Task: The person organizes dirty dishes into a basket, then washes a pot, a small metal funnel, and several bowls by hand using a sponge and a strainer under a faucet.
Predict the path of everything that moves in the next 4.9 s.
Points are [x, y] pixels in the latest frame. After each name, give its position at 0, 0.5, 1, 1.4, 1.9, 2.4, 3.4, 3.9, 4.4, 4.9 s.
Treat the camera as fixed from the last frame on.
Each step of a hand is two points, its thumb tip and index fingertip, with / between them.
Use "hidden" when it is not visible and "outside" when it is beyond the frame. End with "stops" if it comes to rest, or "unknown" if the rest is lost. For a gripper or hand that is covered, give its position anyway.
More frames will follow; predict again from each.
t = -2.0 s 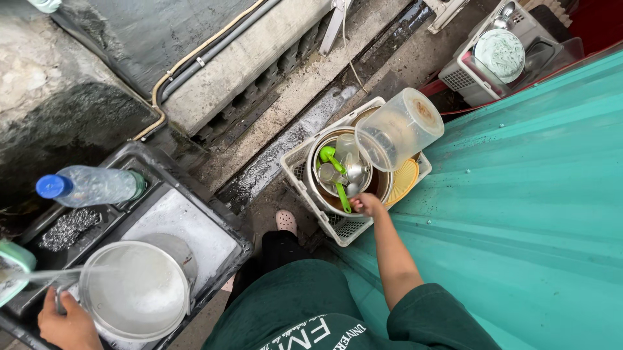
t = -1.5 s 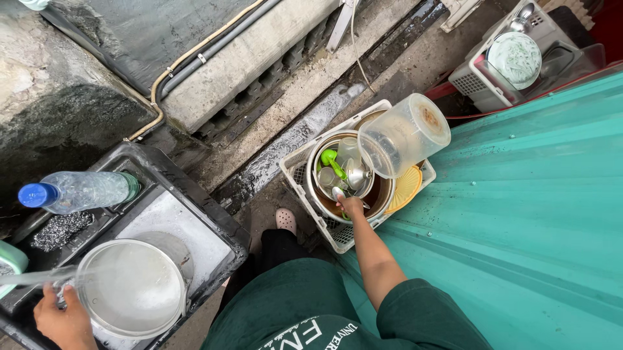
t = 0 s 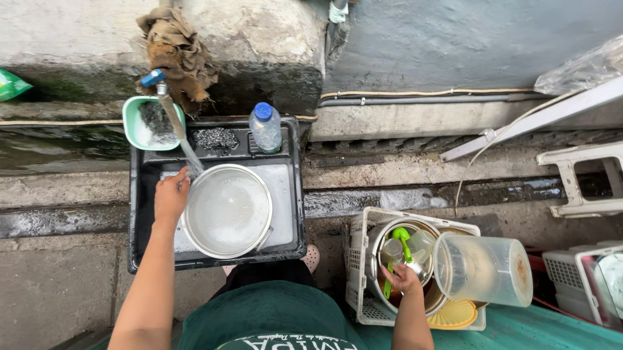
aluminium pot with two handles: [228, 211] [241, 204] [253, 203] [256, 196] [259, 195] [255, 189] [221, 201] [198, 199] [191, 178] [214, 177]
metal spoon: [399, 270] [395, 295] [395, 295] hidden hidden hidden hidden hidden hidden hidden
left hand: [187, 180]/[186, 169] [196, 177]/[198, 167] [214, 175]/[216, 171] [237, 171]/[243, 170] [256, 181]/[262, 177] [224, 172]/[235, 171] [165, 178]/[162, 158] [149, 173]/[133, 145] [150, 189]/[134, 145] [154, 176]/[154, 153]
right hand: [399, 261]/[393, 260] [311, 223]/[311, 213] [276, 205]/[287, 193] [228, 195]/[235, 181] [181, 190]/[187, 171] [242, 189]/[245, 174] [288, 186]/[281, 172] [258, 192]/[251, 182] [248, 176]/[253, 164] [269, 173]/[278, 158]

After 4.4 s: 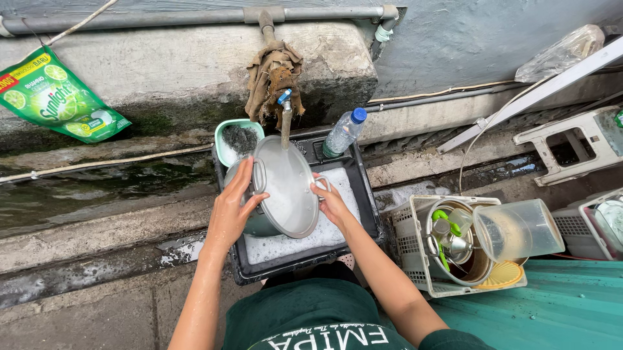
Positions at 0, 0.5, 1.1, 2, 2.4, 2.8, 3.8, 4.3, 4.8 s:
aluminium pot with two handles: [275, 190] [300, 185] [308, 184] [338, 187] [308, 188] [292, 186] [286, 193] [285, 197] [279, 205]
left hand: [267, 196]/[251, 158] [249, 190]/[241, 169] [272, 190]/[265, 179] [311, 196]/[310, 196] [273, 207]/[271, 211] [248, 212]/[252, 220] [247, 207]/[265, 215] [239, 206]/[263, 207] [239, 217]/[261, 222]
right hand: [312, 185]/[310, 175] [347, 175]/[351, 162] [331, 204]/[340, 177] [345, 240]/[338, 223] [347, 213]/[352, 204] [334, 202]/[346, 194] [328, 172]/[333, 161] [322, 163]/[310, 147] [298, 161]/[296, 158]

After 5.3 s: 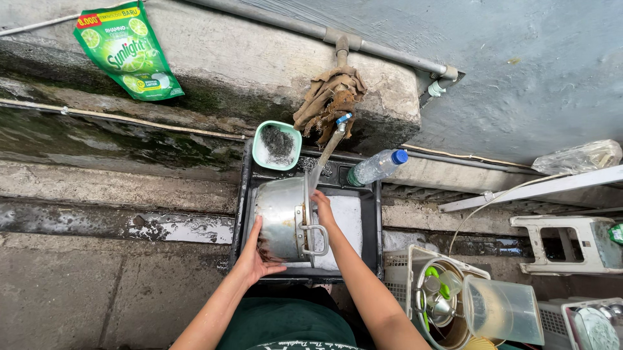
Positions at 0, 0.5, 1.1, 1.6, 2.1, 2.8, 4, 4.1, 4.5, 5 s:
aluminium pot with two handles: [284, 219] [298, 214] [300, 216] [301, 221] [301, 221] [300, 220] [328, 221] [333, 219] [333, 210] [318, 221]
left hand: [254, 218]/[267, 232] [276, 199]/[279, 215] [275, 193]/[288, 229] [271, 220]/[270, 227] [266, 245]/[261, 211] [259, 182]/[273, 181] [300, 181]/[306, 186] [298, 184]/[303, 191] [302, 177]/[303, 191] [285, 191]/[293, 197]
right hand: [310, 193]/[305, 187] [316, 196]/[307, 194] [321, 204]/[313, 207] [342, 197]/[333, 197] [333, 196]/[327, 194] [339, 206]/[331, 198] [359, 246]/[355, 234] [361, 245]/[355, 235] [353, 249]/[347, 241] [363, 245]/[344, 237]

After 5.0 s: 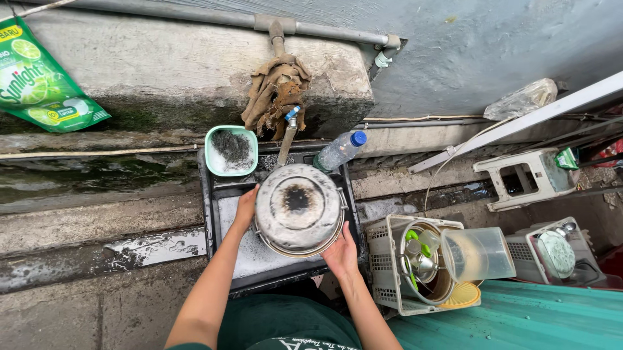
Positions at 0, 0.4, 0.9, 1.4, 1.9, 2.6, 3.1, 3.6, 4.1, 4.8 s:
aluminium pot with two handles: [299, 209] [294, 209] [302, 219] [294, 214] [294, 205] [288, 203] [287, 202] [287, 205] [280, 197] [286, 211]
left hand: [258, 186]/[268, 189] [242, 188]/[253, 187] [249, 179]/[270, 189] [255, 213]/[259, 210] [259, 221]/[261, 208] [250, 216]/[251, 202] [251, 219]/[252, 210] [254, 218]/[257, 217] [247, 216]/[247, 214] [250, 224]/[247, 223]
right hand: [348, 224]/[327, 219] [333, 223]/[330, 219] [306, 249]/[317, 234] [313, 259]/[307, 252] [282, 168]/[276, 171] [280, 230]/[286, 237] [289, 204]/[293, 214] [256, 176]/[257, 186] [324, 195]/[322, 179] [324, 230]/[327, 203]

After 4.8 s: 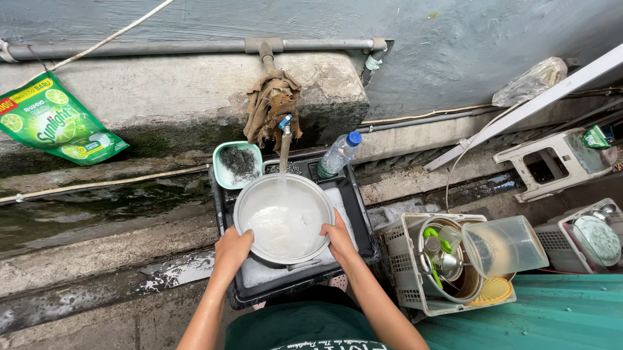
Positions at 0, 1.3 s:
aluminium pot with two handles: [284, 219] [334, 210]
left hand: [249, 234]/[248, 234] [268, 216]/[271, 218]
right hand: [323, 233]/[325, 206] [333, 250]/[321, 246]

